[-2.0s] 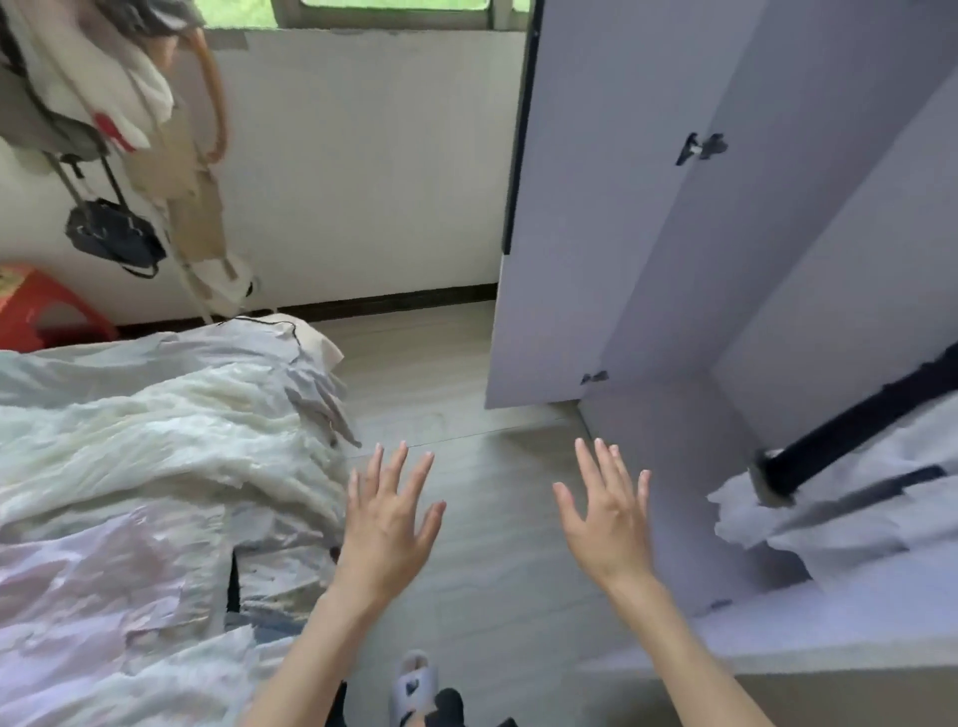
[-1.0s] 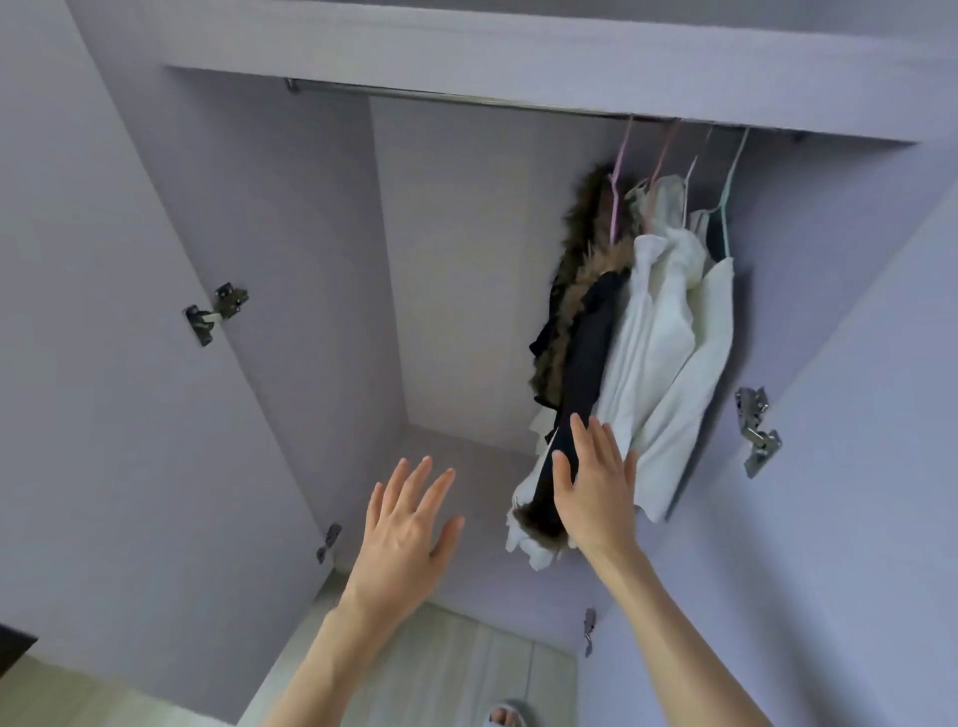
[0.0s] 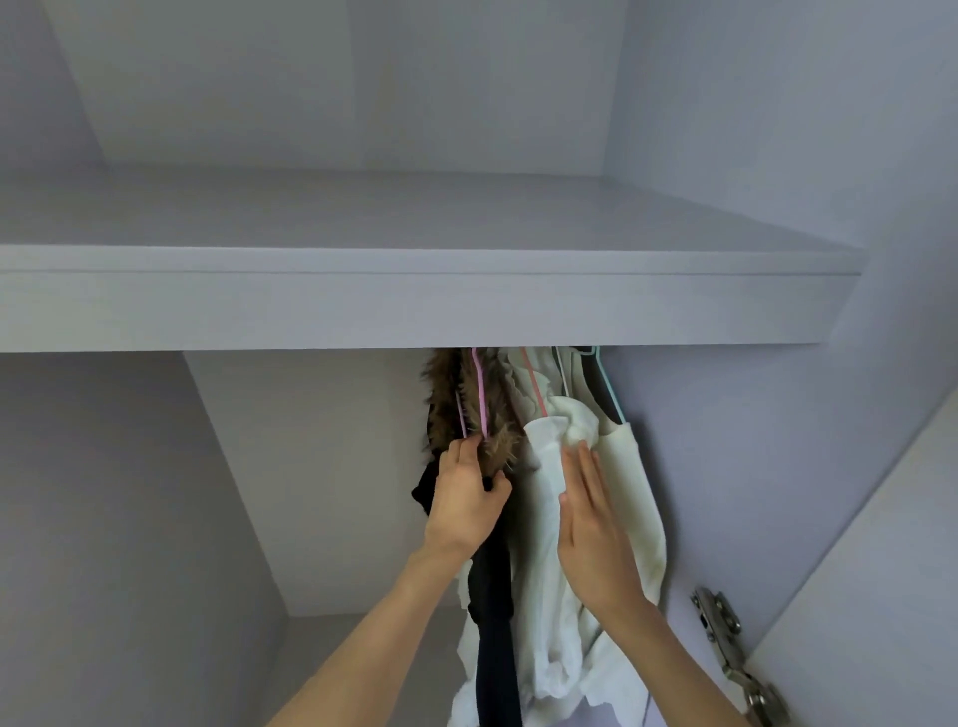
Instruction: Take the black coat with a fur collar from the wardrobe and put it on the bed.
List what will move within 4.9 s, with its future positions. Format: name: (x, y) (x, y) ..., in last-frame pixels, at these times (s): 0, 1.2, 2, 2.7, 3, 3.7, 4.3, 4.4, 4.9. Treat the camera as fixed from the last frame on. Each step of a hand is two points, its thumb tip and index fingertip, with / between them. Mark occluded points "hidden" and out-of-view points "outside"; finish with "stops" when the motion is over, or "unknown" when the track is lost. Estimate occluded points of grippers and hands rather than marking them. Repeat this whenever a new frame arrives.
black coat with fur collar: (488, 558) (377, 710) outside hidden hidden hidden hidden hidden hidden
left hand: (498, 468)/(477, 430) (344, 684)/(336, 635) outside unknown
right hand: (563, 493)/(569, 439) (323, 520)/(321, 532) outside unknown

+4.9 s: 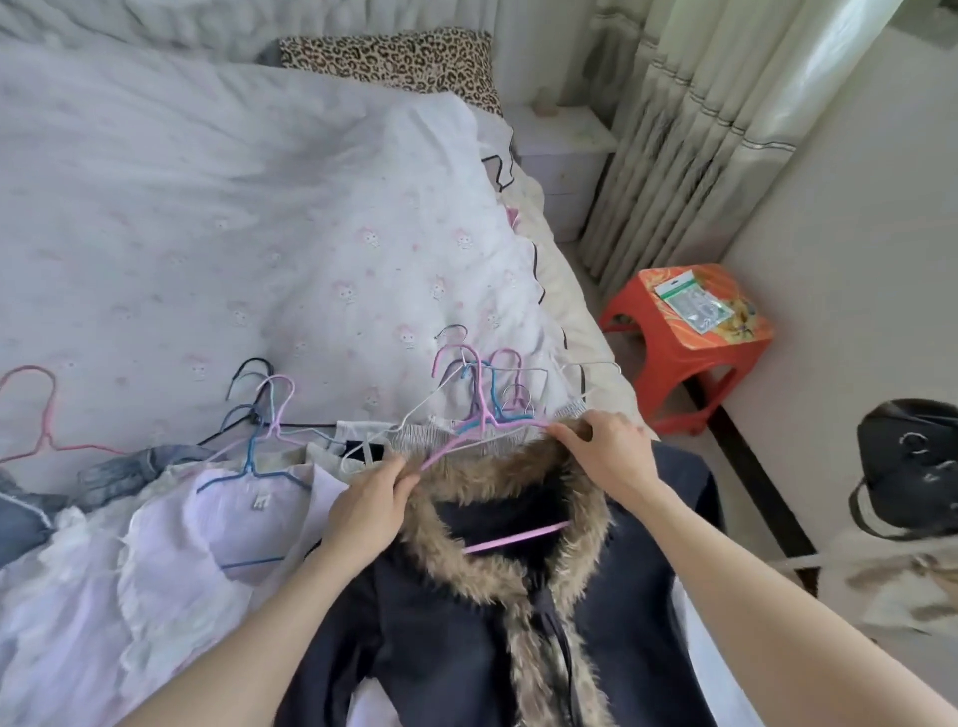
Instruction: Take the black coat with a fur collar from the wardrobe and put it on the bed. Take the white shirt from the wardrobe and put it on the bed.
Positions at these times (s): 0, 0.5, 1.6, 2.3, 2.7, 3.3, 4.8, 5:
black coat with fur collar: (524, 615) (563, 643) hidden hidden hidden hidden hidden hidden
left hand: (413, 471)/(401, 484) (493, 479)/(486, 440) unknown
right hand: (555, 418)/(588, 441) (619, 456)/(633, 415) unknown

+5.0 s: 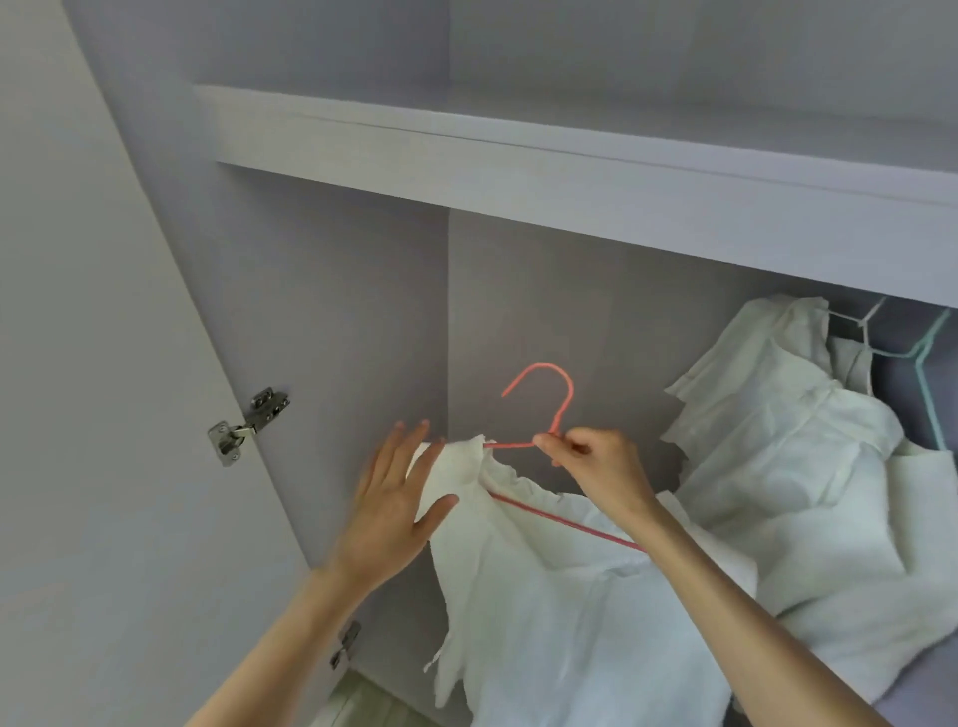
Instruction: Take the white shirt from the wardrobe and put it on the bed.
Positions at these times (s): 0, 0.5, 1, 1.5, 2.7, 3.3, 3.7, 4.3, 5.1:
white drawstring shirt: (576, 622) (420, 640) outside outside hidden hidden hidden hidden hidden
left hand: (455, 483)/(441, 442) (314, 552)/(318, 570) outside unknown
right hand: (534, 433)/(554, 468) (400, 474)/(433, 486) (293, 552)/(268, 557) outside unknown

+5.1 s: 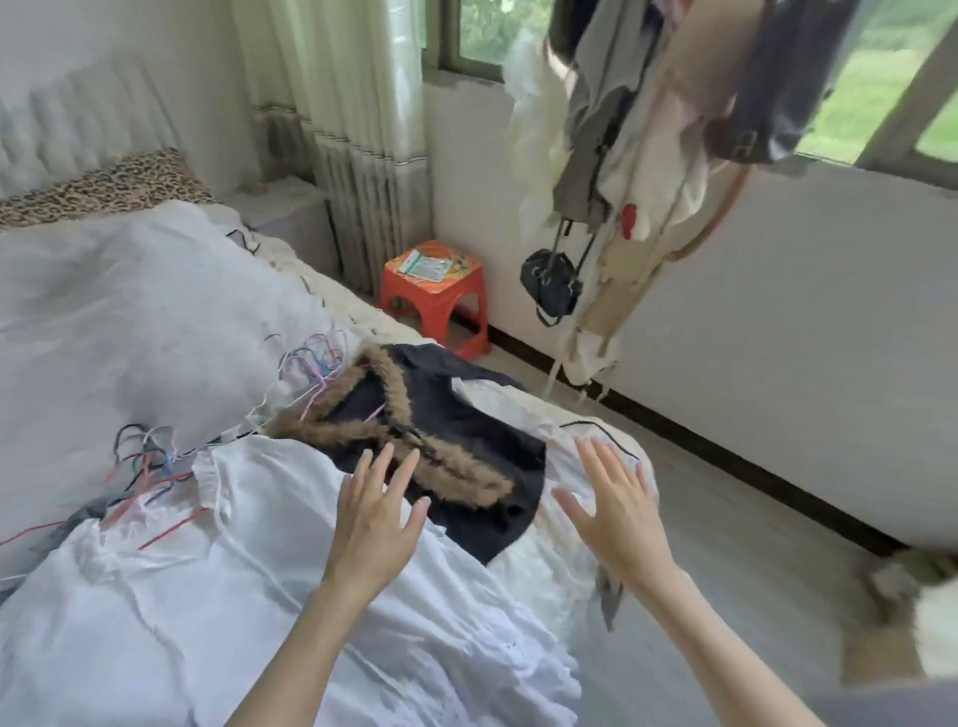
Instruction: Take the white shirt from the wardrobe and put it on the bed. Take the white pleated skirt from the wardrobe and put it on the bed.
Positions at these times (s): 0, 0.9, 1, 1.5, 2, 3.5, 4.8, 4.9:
left hand: (427, 496)/(417, 451) outside outside unknown

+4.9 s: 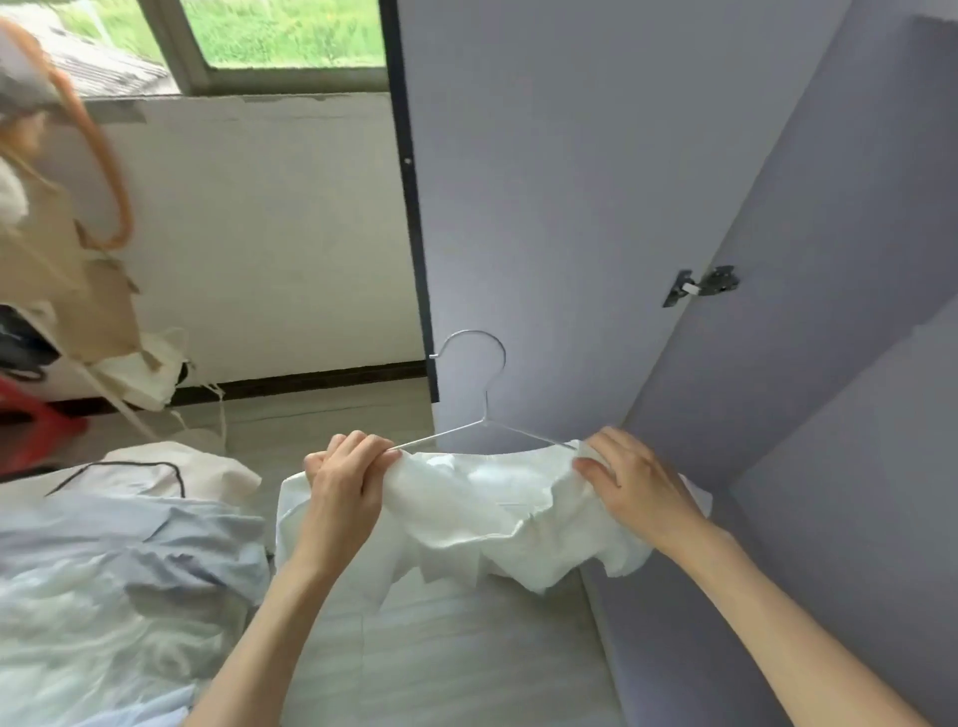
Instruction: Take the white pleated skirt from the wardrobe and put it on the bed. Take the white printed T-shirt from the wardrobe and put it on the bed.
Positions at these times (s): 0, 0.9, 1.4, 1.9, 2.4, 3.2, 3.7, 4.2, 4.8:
white pleated skirt: (479, 525) (107, 632) outside hidden hidden hidden hidden hidden hidden
left hand: (387, 446)/(397, 459) outside outside unknown
right hand: (577, 452)/(588, 469) (132, 485)/(148, 489) outside outside unknown

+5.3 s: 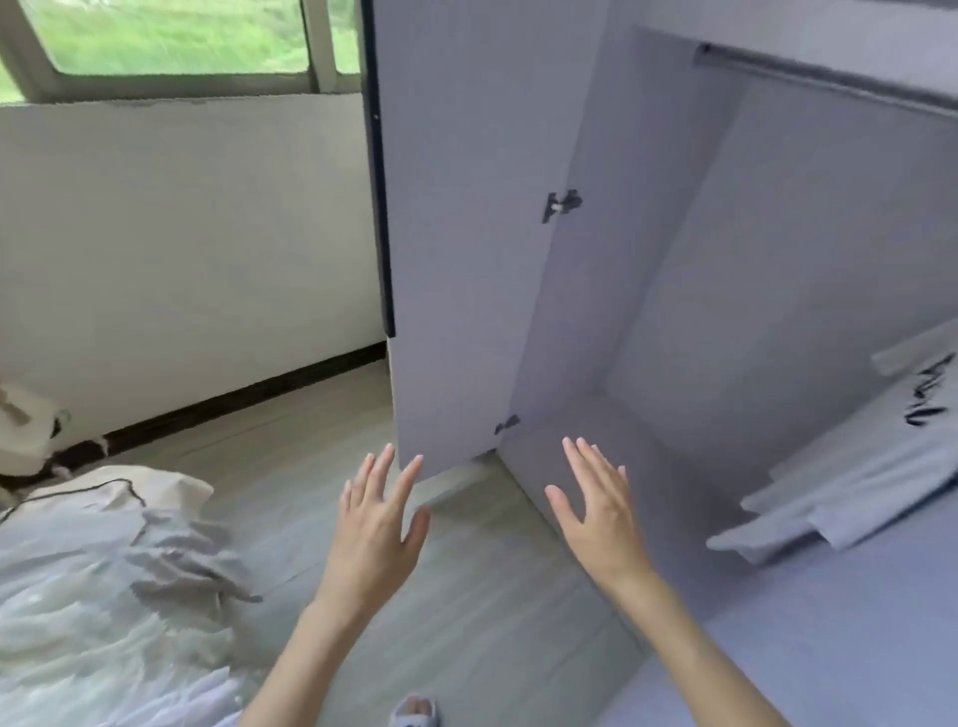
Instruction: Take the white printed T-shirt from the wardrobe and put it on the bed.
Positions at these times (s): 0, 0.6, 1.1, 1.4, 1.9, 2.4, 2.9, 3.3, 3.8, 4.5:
white printed T-shirt: (883, 442) (883, 442) (916, 419) (904, 420) (834, 436) (664, 416) (514, 436) (370, 482) (199, 646) outside
left hand: (424, 505)/(417, 468) (668, 394)/(673, 378) (835, 349)/(840, 336) (818, 309)/(825, 301) (748, 269)/(756, 248) (653, 267)/(632, 280) (453, 331)/(439, 346) (236, 444)/(222, 490) outside unknown
right hand: (550, 488)/(563, 437) (824, 414)/(865, 396) outside outside (901, 297)/(920, 333) (784, 282)/(828, 313) (572, 284)/(605, 304) (349, 313)/(386, 328) outside/(105, 426) outside

